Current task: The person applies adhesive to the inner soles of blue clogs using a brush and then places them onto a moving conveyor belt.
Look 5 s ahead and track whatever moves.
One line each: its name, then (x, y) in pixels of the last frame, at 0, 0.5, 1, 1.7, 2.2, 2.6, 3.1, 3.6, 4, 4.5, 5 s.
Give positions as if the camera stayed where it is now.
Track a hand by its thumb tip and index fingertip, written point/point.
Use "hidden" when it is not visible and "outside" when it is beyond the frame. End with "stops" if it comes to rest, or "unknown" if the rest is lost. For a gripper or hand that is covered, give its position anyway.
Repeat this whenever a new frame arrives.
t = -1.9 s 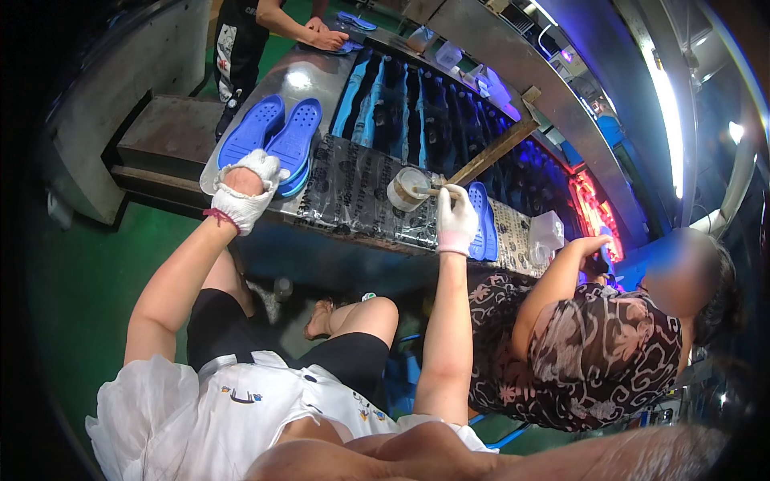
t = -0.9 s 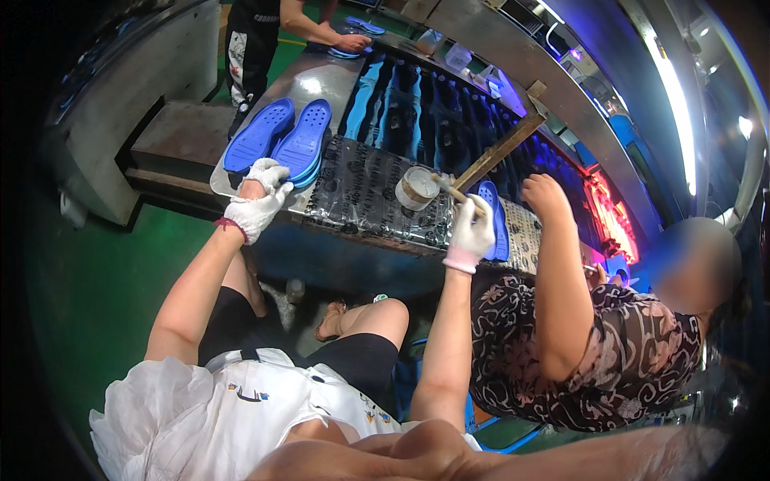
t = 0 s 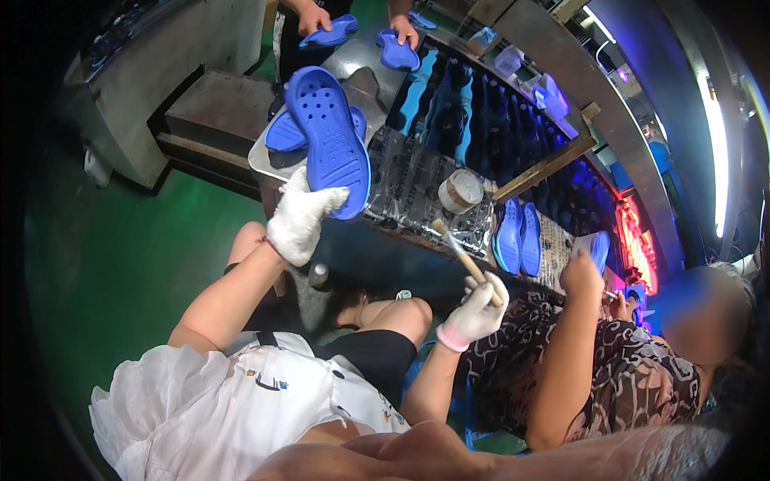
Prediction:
wooden-handled glue brush: (464, 259) (416, 277) (406, 284) (415, 277) (428, 259) (436, 269) (404, 294) (395, 291) (380, 291) (364, 291) (382, 300)
blue clog sole: (330, 142) (345, 173) (342, 178) (378, 191) (377, 200) (366, 195) (373, 187) (431, 210) (540, 240) stops
blue clog sole: (330, 32) (330, 32) (330, 32) (330, 32) (330, 32) (330, 32) (330, 32) (330, 32) (330, 32) (330, 32) (307, 116)
left hand: (345, 187)/(343, 167) (366, 231)/(356, 204) (366, 229)/(355, 208) (381, 258)/(374, 222) (378, 262)/(374, 224) (368, 250)/(361, 221) (366, 239)/(356, 214) (423, 262)/(417, 243) (541, 265)/(529, 269) (295, 122)/(283, 94) (291, 114)/(275, 117)
right hand: (488, 283)/(489, 274) (438, 295)/(440, 285) (421, 298)/(427, 289) (391, 278)/(410, 261) (400, 282)/(421, 268) (430, 294)/(442, 279) (434, 314)/(423, 302) (423, 306)/(414, 299) (389, 290)/(384, 288) (382, 289)/(377, 285) (402, 295)/(397, 293)

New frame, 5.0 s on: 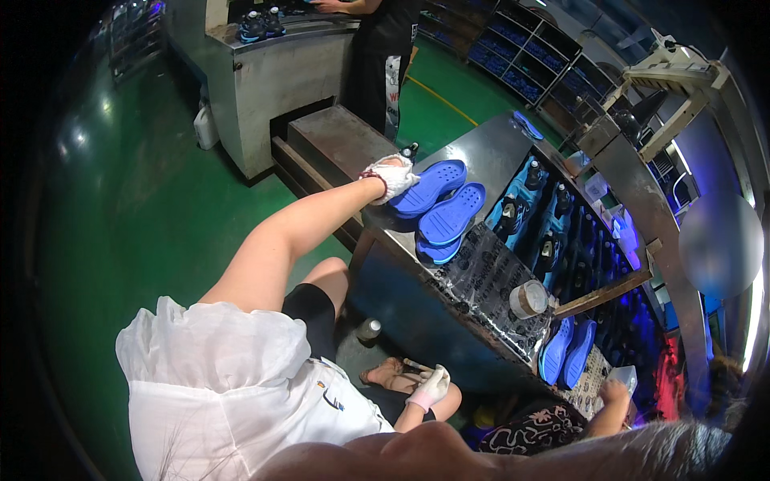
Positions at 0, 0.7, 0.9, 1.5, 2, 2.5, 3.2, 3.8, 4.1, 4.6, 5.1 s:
wooden-handled glue brush: (420, 367) (458, 361) (473, 362) (461, 364) (461, 361) (422, 362) (411, 354) (397, 352) (402, 363) stops
blue clog sole: (428, 186) (429, 210) (441, 233) (443, 249) (448, 250) (534, 371) (562, 355) stops
left hand: (418, 179)/(403, 175) (420, 227)/(412, 208) (429, 272)/(418, 243) (432, 288)/(425, 265) (436, 294)/(432, 270) (532, 365)/(525, 351) (420, 234)/(430, 214) (398, 240)/(402, 231) (412, 272)/(407, 262) (431, 227)/(426, 212) (448, 247)/(444, 205)
right hand: (440, 368)/(435, 366) (477, 380)/(474, 373) (490, 393)/(493, 381) (470, 391)/(475, 379) (473, 388)/(475, 374) (434, 372)/(433, 370) (425, 358)/(423, 358) (418, 358)/(413, 358) (416, 370)/(413, 369) stops

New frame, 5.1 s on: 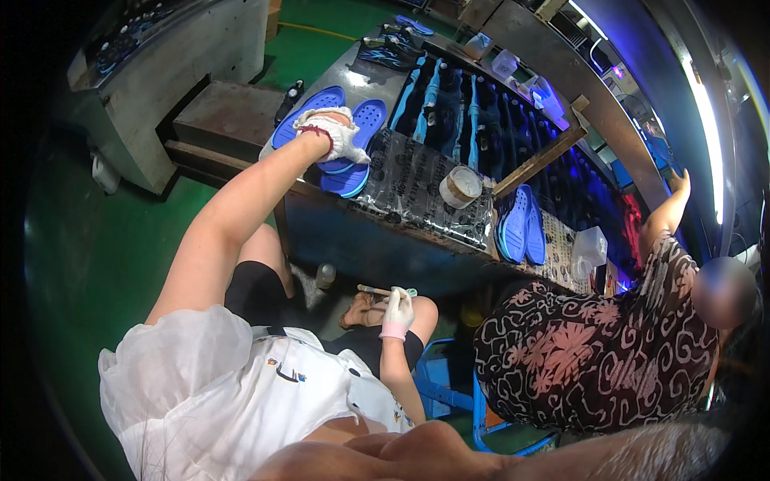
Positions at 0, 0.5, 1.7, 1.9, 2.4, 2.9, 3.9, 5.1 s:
wooden-handled glue brush: (379, 291) (411, 280) (417, 284) (410, 285) (440, 287) (387, 285) (397, 294) (406, 267)
blue clog sole: (357, 135) (371, 115) (360, 163) (360, 163) (404, 173) (545, 242) (547, 225) (547, 225)
blue clog sole: (306, 112) (306, 112) (306, 112) (306, 112) (306, 112) (306, 112) (329, 121) (342, 182)
left hand: (363, 162)/(345, 124) (373, 124)/(362, 113) (369, 197)/(347, 170) (366, 199)/(347, 174) (395, 194)/(383, 177) (536, 239)/(516, 235) (326, 122)/(308, 125) (350, 219)/(333, 202)
right hand: (395, 291)/(392, 289) (427, 291)/(426, 284) (423, 306)/(433, 298) (417, 305)/(423, 297) (460, 308)/(459, 299) (406, 292)/(401, 289) (415, 297)/(411, 298) (420, 286)/(423, 279)

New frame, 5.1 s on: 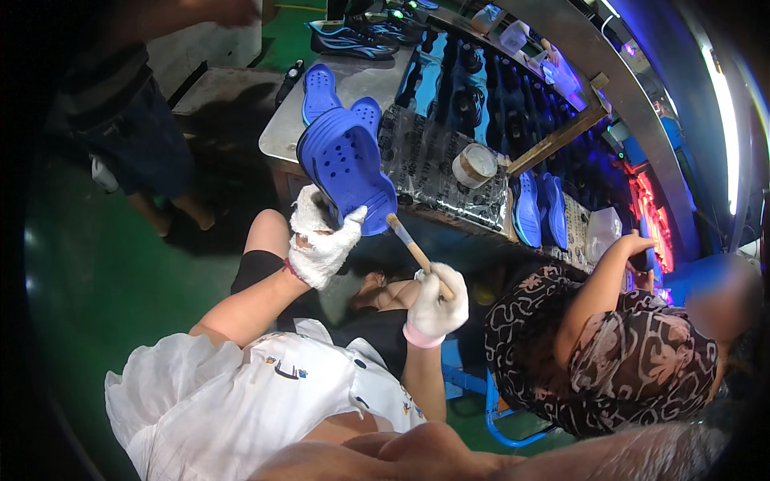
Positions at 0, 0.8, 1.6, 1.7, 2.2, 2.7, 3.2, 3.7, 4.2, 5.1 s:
wooden-handled glue brush: (419, 255) (423, 264) (418, 270) (430, 272) (408, 270) (396, 269) (389, 270) (401, 275) (429, 270) (402, 286)
blue clog sole: (349, 171) (344, 168) (337, 163) (338, 164) (444, 196) (536, 207) stops
blue clog sole: (366, 115) (366, 115) (366, 115) (366, 115) (366, 115) (366, 115) (352, 139) (353, 158) (351, 146) (340, 160)
left hand: (359, 207)/(341, 192) (358, 209)/(338, 193) (352, 203)/(335, 187) (355, 203)/(337, 187) (436, 222)/(422, 209) (531, 224)/(513, 220) (332, 188)/(338, 170) (352, 183)/(349, 185) (363, 198)/(355, 179) (369, 207)/(361, 199)
right hand: (433, 274)/(435, 267) (427, 277)/(436, 271) (427, 286)/(433, 281) (442, 290)/(443, 282) (431, 280)/(428, 278) (414, 273)/(413, 271) (405, 271)/(404, 271) (421, 276)/(419, 276) (458, 297)/(460, 283) (414, 301)/(425, 295)

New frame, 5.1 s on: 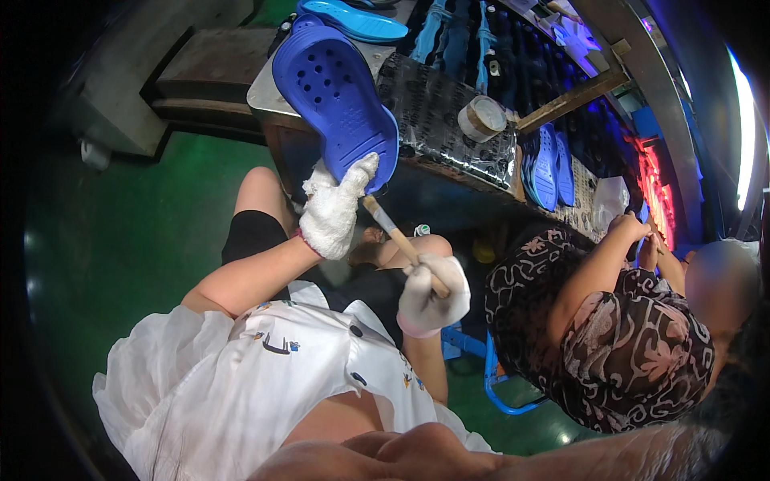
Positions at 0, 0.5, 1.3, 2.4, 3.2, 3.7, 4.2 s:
wooden-handled glue brush: (404, 244) (411, 235) (407, 249) hidden hidden (499, 169) (507, 121)
blue clog sole: (339, 108) (344, 113) (345, 115) (482, 196) (565, 164) stops
blue clog sole: hidden hidden (335, 41) (335, 41) (335, 41) (318, 48) (304, 65)
left hand: (370, 159)/(362, 150) (375, 165)/(368, 157) (376, 172)/(373, 168) (465, 227)/(460, 216) (511, 233)/(515, 216) (324, 102)/(321, 87) (279, 95)/(282, 93)
right hand: (417, 260)/(428, 255) (425, 252)/(429, 248) (426, 267)/(425, 261) (407, 235)/(410, 229) (410, 227)/(408, 227) (534, 201)/(529, 193) (521, 121)/(524, 121)

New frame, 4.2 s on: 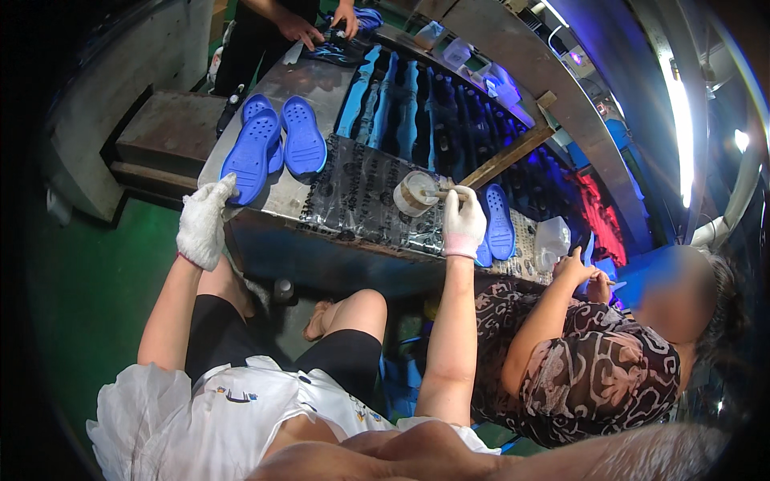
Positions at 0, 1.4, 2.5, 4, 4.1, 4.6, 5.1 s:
wooden-handled glue brush: (438, 194) (378, 288) (378, 295) (370, 298) (406, 284) (438, 195) (454, 221)
blue clog sole: (251, 156) (290, 182) (294, 189) (486, 226) stops
blue clog sole: (303, 137) (303, 137) (303, 137) (298, 155) (286, 179) (275, 220) (290, 181)
left hand: (230, 184)/(232, 181) (312, 239)/(297, 216) (321, 240)/(308, 223) (295, 208)/(296, 199) (287, 234)/(278, 224) (240, 225)/(252, 225) (296, 217)/(287, 200)
right hand: (451, 192)/(454, 190) (398, 300)/(400, 294) (403, 305)/(400, 300) (389, 303)/(396, 300) (425, 294)/(431, 287) (452, 191)/(456, 191) (477, 231)/(477, 229)

